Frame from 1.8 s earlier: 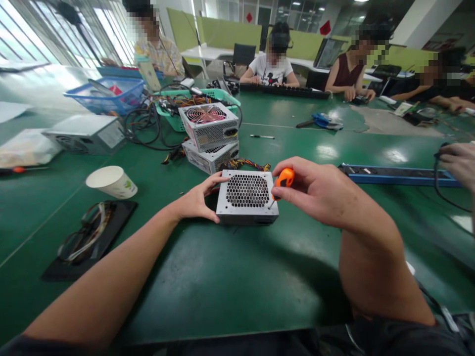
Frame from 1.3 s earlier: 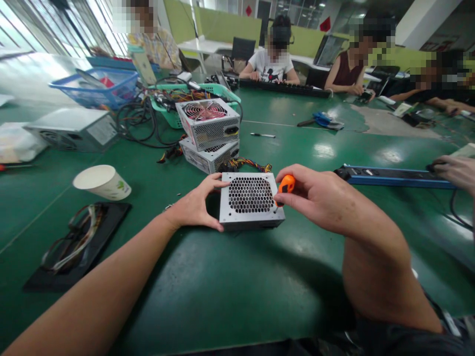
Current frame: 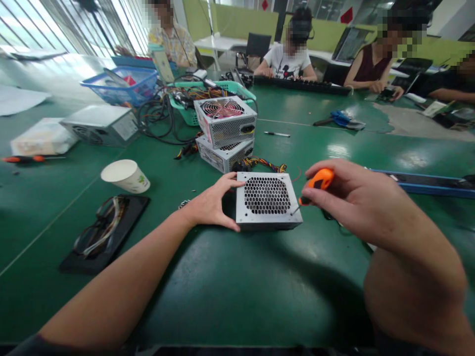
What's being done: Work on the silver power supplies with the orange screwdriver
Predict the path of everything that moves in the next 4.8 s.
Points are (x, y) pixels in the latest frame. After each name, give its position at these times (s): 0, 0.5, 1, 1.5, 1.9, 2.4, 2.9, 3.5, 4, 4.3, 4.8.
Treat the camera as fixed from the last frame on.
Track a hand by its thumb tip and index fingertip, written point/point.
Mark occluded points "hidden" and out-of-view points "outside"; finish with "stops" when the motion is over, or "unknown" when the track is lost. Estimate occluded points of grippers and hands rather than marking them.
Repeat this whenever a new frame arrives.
orange and black screwdriver: (312, 188) (273, 193) (250, 190) (255, 184) (253, 189) (254, 187) (249, 187) (257, 187) (253, 190) (256, 190) (252, 197)
silver power supply with honeycomb grille: (267, 199) (261, 200) (261, 201) (260, 200) (260, 201) (261, 201) (261, 202) (261, 201) (261, 203) (265, 209) (266, 207)
left hand: (237, 232)/(247, 182) (236, 235)/(246, 182) (237, 231)/(246, 183) (237, 233)/(247, 184) (237, 232)/(247, 183) (238, 232)/(246, 181) (238, 232)/(246, 182) (238, 232)/(246, 182) (238, 232)/(247, 182) (245, 242)/(238, 209) (286, 227)/(296, 212)
right hand: (303, 192)/(304, 177) (270, 198)/(272, 178) (246, 197)/(237, 172) (250, 191)/(242, 165) (248, 197)/(241, 174) (249, 196)/(239, 170) (244, 196)/(233, 167) (253, 197)/(242, 167) (249, 201)/(235, 177) (252, 202)/(237, 178) (248, 208)/(232, 188)

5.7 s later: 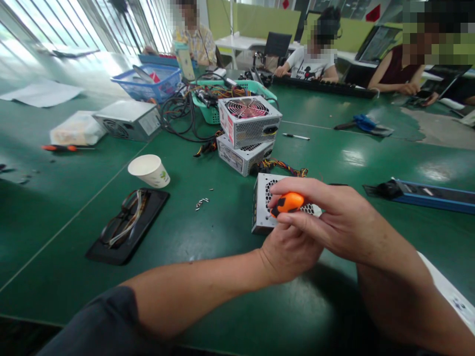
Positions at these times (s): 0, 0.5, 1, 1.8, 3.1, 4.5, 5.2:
orange and black screwdriver: (285, 205) (324, 169) (311, 163) (299, 192) (301, 172) (315, 164) (291, 179)
left hand: (311, 240)/(324, 227) (321, 239)/(326, 226) stops
right hand: (282, 216)/(268, 196) (313, 174)/(314, 142) (304, 168)/(306, 146) (297, 199)/(286, 186) (295, 180)/(289, 159) (304, 166)/(308, 147) (284, 187)/(281, 162)

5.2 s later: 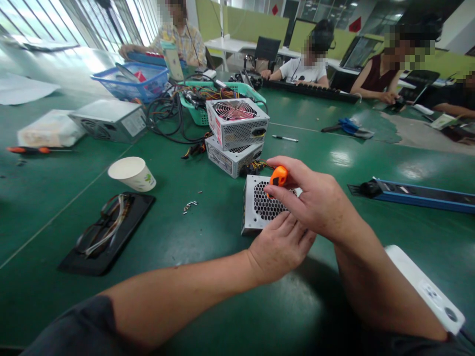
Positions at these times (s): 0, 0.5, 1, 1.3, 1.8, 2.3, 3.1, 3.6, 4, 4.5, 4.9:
orange and black screwdriver: (276, 180) (265, 189) (260, 197) (258, 200) (264, 196) (283, 184) (262, 185) (261, 207) (263, 209) (273, 196) (267, 198)
right hand: (269, 188)/(266, 164) (257, 200)/(251, 171) (255, 203)/(245, 184) (257, 205)/(246, 186) (261, 205)/(249, 180) (273, 191)/(275, 150) (255, 194)/(246, 158) (254, 219)/(244, 190) (257, 220)/(246, 189) (266, 207)/(263, 166) (260, 208)/(252, 175)

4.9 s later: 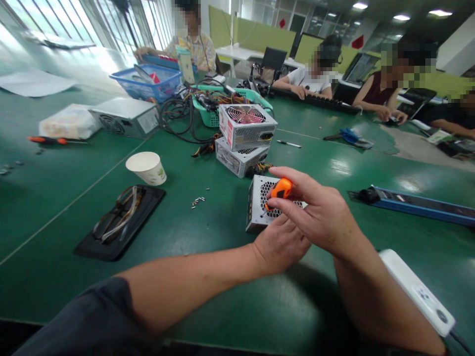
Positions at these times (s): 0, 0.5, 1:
orange and black screwdriver: (277, 194) (378, 167) (354, 190)
left hand: (301, 234)/(318, 224) (320, 262)/(322, 258) (304, 248)/(308, 247)
right hand: (270, 203)/(265, 173) (370, 164)/(377, 137) (344, 193)/(345, 182)

